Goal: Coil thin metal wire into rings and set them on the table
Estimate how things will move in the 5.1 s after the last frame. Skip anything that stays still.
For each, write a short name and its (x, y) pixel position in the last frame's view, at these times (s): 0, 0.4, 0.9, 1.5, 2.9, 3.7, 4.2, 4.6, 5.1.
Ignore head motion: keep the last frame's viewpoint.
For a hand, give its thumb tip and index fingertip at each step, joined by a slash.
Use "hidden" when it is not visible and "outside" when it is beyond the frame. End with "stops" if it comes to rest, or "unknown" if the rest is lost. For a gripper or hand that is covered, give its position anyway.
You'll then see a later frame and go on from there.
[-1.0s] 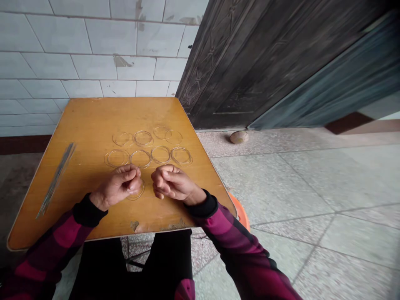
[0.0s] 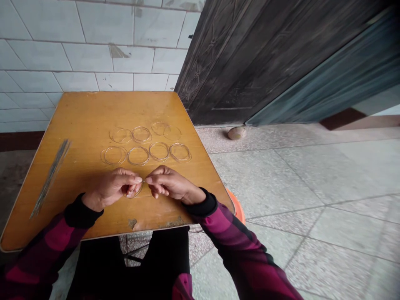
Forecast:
thin metal wire: (140, 179) (139, 181) (135, 181) (134, 181) (137, 171) (141, 167) (142, 171) (141, 165) (141, 166)
left hand: (141, 180)/(129, 192) (144, 184)/(133, 195) (145, 191)/(138, 200) (146, 194)/(142, 201) (135, 169)/(134, 171) (129, 164)/(126, 166) (133, 169)/(129, 174) (130, 164)/(128, 168) (132, 165)/(129, 170)
right hand: (144, 179)/(159, 191) (142, 186)/(156, 195) (142, 196)/(154, 199) (142, 198)/(156, 197) (133, 185)/(138, 156) (142, 199)/(143, 143) (139, 200)/(143, 146) (139, 198)/(148, 141) (137, 191)/(147, 143)

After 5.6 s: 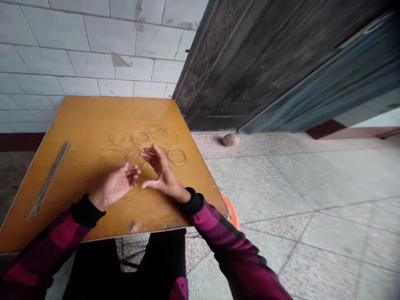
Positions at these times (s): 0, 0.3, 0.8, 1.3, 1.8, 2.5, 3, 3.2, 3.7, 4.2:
thin metal wire: (143, 167) (143, 167) (143, 167) (143, 167) (144, 169) (145, 169) (143, 167) (143, 167) (135, 179) (127, 186)
left hand: (129, 162)/(134, 167) (131, 167)/(132, 168) (132, 169)/(133, 169) (133, 170)/(133, 169) (132, 169)/(132, 171) (134, 170)/(132, 171) (133, 170)/(134, 170) (134, 172)/(135, 170) (137, 171)/(135, 170) (116, 176)/(112, 174)
right hand: (142, 190)/(152, 143) (142, 192)/(151, 144) (143, 193)/(152, 144) (142, 192)/(153, 145) (140, 190)/(151, 146) (138, 188)/(151, 146) (139, 190)/(151, 145) (139, 188)/(153, 144) (139, 186)/(153, 143) (153, 161)/(171, 129)

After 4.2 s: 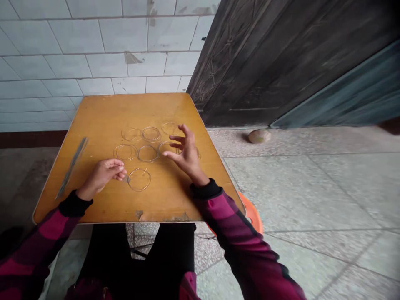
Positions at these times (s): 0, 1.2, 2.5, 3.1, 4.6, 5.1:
thin metal wire: hidden hidden (75, 165) (75, 160) (144, 159) (142, 157)
left hand: (127, 167)/(124, 166) (78, 167)/(79, 168) (72, 169)/(76, 169) (75, 163)/(77, 164) (121, 145)/(122, 155) (125, 157)/(127, 167)
right hand: (162, 154)/(181, 123) (166, 145)/(177, 127) (162, 154)/(163, 139) (162, 154)/(162, 140) (184, 171)/(171, 175) (179, 150)/(177, 173)

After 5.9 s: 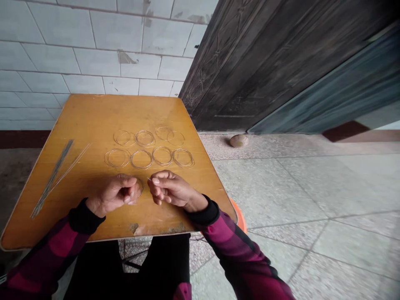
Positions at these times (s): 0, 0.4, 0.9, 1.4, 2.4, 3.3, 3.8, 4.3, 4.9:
thin metal wire: (140, 182) (139, 185) (133, 185) (139, 191) (151, 182) (152, 179) (152, 178) (151, 176) (149, 172)
left hand: (136, 180)/(129, 196) (139, 185)/(138, 199) (144, 200)/(146, 211) (143, 193)/(144, 194) (136, 180)/(136, 182) (137, 177)/(136, 180) (138, 179)/(138, 180) (138, 179)/(137, 180) (138, 176)/(136, 177)
right hand: (152, 179)/(159, 192) (149, 188)/(158, 198) (151, 202)/(153, 208) (147, 181)/(147, 190) (142, 202)/(143, 165) (147, 210)/(148, 160) (148, 207)/(150, 161) (156, 211)/(152, 151) (156, 211)/(156, 150)

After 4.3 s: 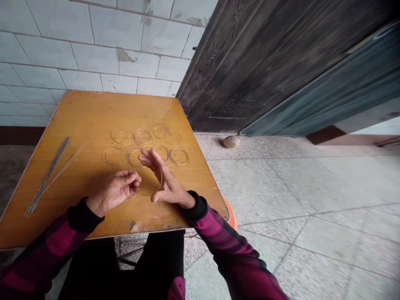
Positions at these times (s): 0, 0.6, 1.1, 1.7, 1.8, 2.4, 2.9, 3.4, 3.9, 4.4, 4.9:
thin metal wire: (149, 173) (147, 170) (149, 178) (147, 171) (147, 171) (146, 173) (151, 170) (148, 172) (142, 175) (141, 175) (142, 180)
left hand: (136, 176)/(135, 178) (136, 174)/(134, 175) (140, 179)/(139, 181) (136, 174)/(136, 177) (136, 174)/(135, 177) (134, 172)/(133, 175) (132, 169)/(136, 170) (137, 177)/(139, 178) (137, 174)/(137, 176) (134, 171)/(135, 176) (136, 178)/(135, 183)
right hand: (154, 207)/(151, 150) (153, 208)/(155, 149) (141, 205)/(147, 161) (140, 201)/(148, 153) (141, 199)/(146, 154) (150, 170)/(144, 156) (159, 157)/(153, 154) (155, 161)/(150, 159) (150, 168)/(143, 165) (153, 168)/(143, 164) (147, 176)/(138, 172)

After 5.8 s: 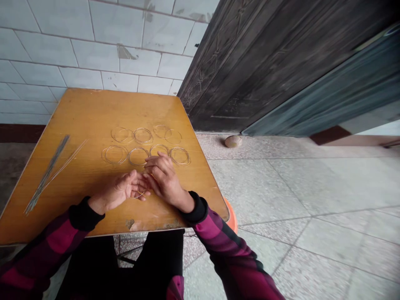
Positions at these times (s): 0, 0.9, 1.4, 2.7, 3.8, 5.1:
left hand: (133, 170)/(148, 182) (129, 169)/(146, 173) (127, 164)/(144, 168) (135, 173)/(139, 171) (133, 175)/(141, 171) (129, 164)/(144, 170)
right hand: (147, 173)/(143, 175) (147, 172)/(146, 174) (146, 172)/(144, 162) (144, 175)/(140, 173) (144, 175)/(145, 179) (147, 173)/(149, 178)

